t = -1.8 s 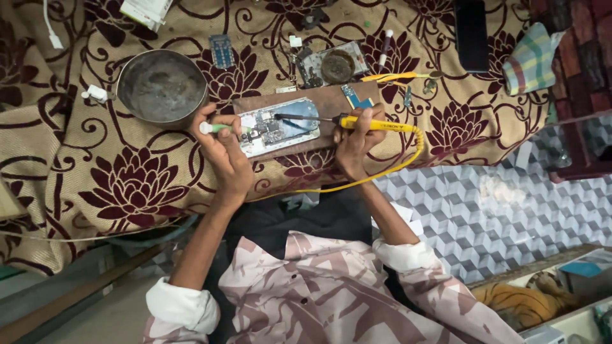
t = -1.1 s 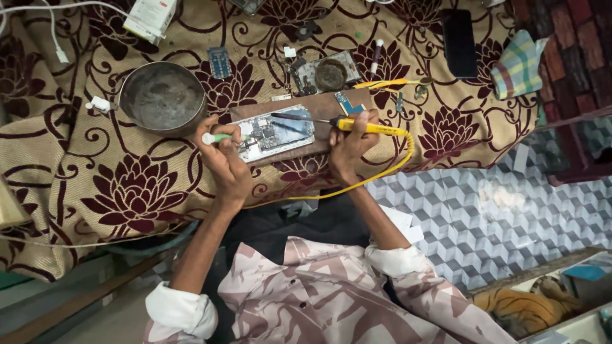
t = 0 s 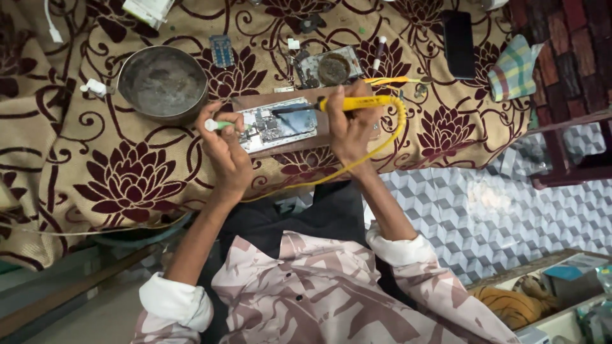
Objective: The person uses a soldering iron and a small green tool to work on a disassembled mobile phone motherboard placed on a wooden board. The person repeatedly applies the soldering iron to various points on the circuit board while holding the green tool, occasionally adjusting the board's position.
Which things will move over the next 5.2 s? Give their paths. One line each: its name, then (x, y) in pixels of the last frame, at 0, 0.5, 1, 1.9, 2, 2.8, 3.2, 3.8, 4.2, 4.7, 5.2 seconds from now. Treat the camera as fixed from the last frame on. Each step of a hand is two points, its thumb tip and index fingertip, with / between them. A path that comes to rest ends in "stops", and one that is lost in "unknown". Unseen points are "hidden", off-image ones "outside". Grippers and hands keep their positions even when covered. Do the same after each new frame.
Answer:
yellow soldering iron: (344, 103) (321, 88) (326, 92) (325, 80) (328, 82) (341, 101) (406, 103) (390, 103) (391, 100) (388, 104) (385, 103)
small green screwdriver with white cap: (221, 124) (221, 128) (231, 132) (230, 132) (230, 134) stops
left hand: (227, 128)/(223, 107) (228, 132)/(225, 111) (236, 134)/(234, 112) (234, 134)/(233, 114) (235, 133)/(235, 114) (238, 142)/(237, 117) stops
right hand: (336, 95)/(339, 98) (304, 80)/(314, 94) (316, 91)/(313, 99) (305, 69)/(319, 88) (308, 68)/(320, 87) (323, 88)/(330, 103) (413, 90)/(403, 98) (387, 87)/(382, 96) (390, 84)/(382, 90) (387, 86)/(381, 96) (387, 88)/(379, 97)

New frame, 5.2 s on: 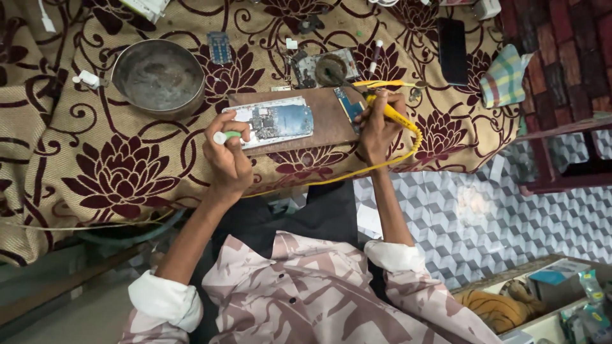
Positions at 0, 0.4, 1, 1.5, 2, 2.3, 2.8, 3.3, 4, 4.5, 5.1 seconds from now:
yellow soldering iron: (383, 107) (391, 108) (359, 126) (354, 128) (352, 128) (350, 124) (334, 104) (328, 90) (338, 116) (383, 113) (379, 104)
small green screwdriver with white cap: (229, 136) (227, 135) (226, 134) (224, 133) (225, 135) (222, 135) (221, 132) (217, 128) (216, 127) (210, 133) (210, 132)
left hand: (234, 138)/(232, 114) (234, 137)/(230, 113) (231, 138)/(226, 112) (229, 133)/(226, 109) (229, 134)/(227, 111) (227, 134)/(226, 110) (225, 134)/(224, 108) (222, 125)/(219, 104) (219, 129)/(216, 104) (214, 135)/(211, 108) (213, 133)/(210, 108)
right hand: (385, 91)/(377, 100) (394, 95)/(384, 100) (362, 117)/(351, 119) (355, 118)/(353, 120) (354, 116)/(351, 119) (352, 112)/(349, 114) (322, 96)/(323, 90) (317, 84)/(307, 84) (321, 98)/(332, 113) (375, 112)/(382, 106) (372, 101)/(374, 93)

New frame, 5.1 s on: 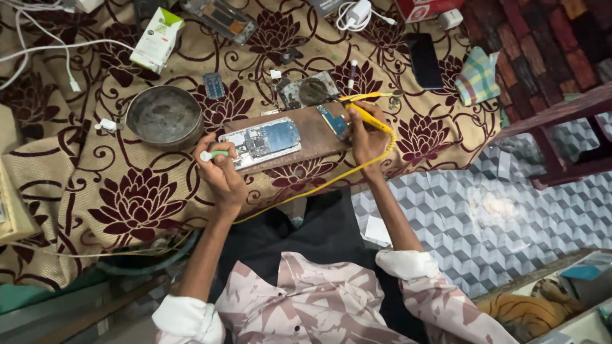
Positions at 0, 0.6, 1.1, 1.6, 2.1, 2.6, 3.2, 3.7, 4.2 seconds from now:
yellow soldering iron: (361, 113) (364, 113) (362, 114) (364, 112) (356, 95) (355, 105) (359, 110) (354, 127) (335, 140)
right hand: (353, 110)/(355, 104) (354, 104)/(353, 106) (353, 105)/(352, 105) (358, 100)/(356, 109) (349, 84)/(348, 94) (347, 92)/(346, 102) (350, 98)/(350, 101) (358, 122)/(347, 122) (344, 131)/(336, 136)

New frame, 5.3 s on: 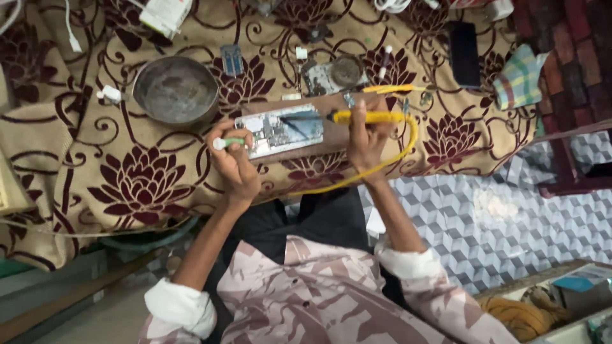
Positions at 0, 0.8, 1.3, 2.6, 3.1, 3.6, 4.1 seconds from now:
yellow soldering iron: (356, 117) (329, 68) (309, 81) (289, 77) (290, 77) (277, 82) (333, 119)
small green screwdriver with white cap: (230, 142) (280, 142) (313, 161) stops
left hand: (233, 144)/(233, 125) (255, 138)/(271, 130) (278, 120)/(282, 87) (308, 72)/(310, 69) (303, 58)/(302, 66) (288, 61)/(289, 68) (356, 130)/(359, 115)
right hand: (359, 101)/(357, 115) (311, 63)/(320, 74) (291, 72)/(302, 73) (447, 55)/(493, 47) (445, 59)/(486, 45) (442, 60)/(491, 44) (380, 130)/(418, 110)

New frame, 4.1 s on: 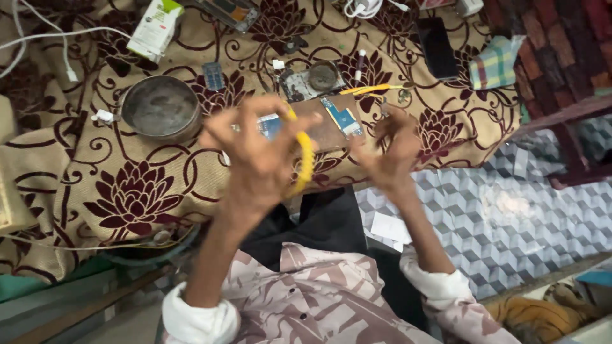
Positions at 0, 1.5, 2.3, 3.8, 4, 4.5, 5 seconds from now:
yellow soldering iron: (295, 126) (350, 126) (352, 127) (365, 122) stops
small green screwdriver with white cap: (249, 159) (249, 159) (249, 159) (249, 159) (254, 148) (247, 145) (231, 141)
disassembled white phone with motherboard: (265, 128) (263, 140) (265, 143) stops
left hand: (318, 135)/(318, 120) (288, 160)/(280, 134) (271, 145)/(286, 121) (245, 149)/(214, 142) (250, 157)/(223, 159) (227, 156)/(213, 155) (187, 151)/(193, 142)
right hand: (357, 136)/(387, 112) (337, 132)/(350, 116) (340, 130)/(353, 112) (359, 125)/(364, 110) (363, 124)/(367, 111) stops

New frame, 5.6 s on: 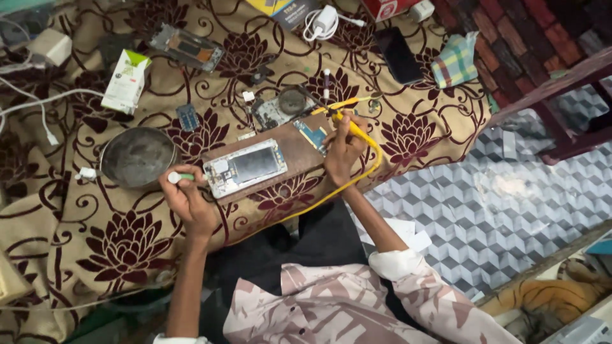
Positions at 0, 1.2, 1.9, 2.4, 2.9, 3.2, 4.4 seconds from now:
yellow soldering iron: (349, 125) (334, 130) (337, 131) (338, 128) (346, 144) (321, 158) (309, 154)
small green screwdriver with white cap: (184, 177) (190, 186) (187, 194) (190, 192) (189, 193) (188, 197) (206, 201)
left hand: (182, 181)/(189, 174) (188, 190)/(197, 182) (189, 189)/(190, 188) (197, 192)/(189, 188) (184, 191)/(191, 188) (188, 193)/(192, 191) (205, 199)/(207, 185)
right hand: (345, 122)/(342, 118) (328, 124)/(324, 127) (332, 121)/(327, 125) (335, 121)/(329, 124) (348, 133)/(337, 133) (327, 146)/(317, 152) (318, 138)/(311, 147)

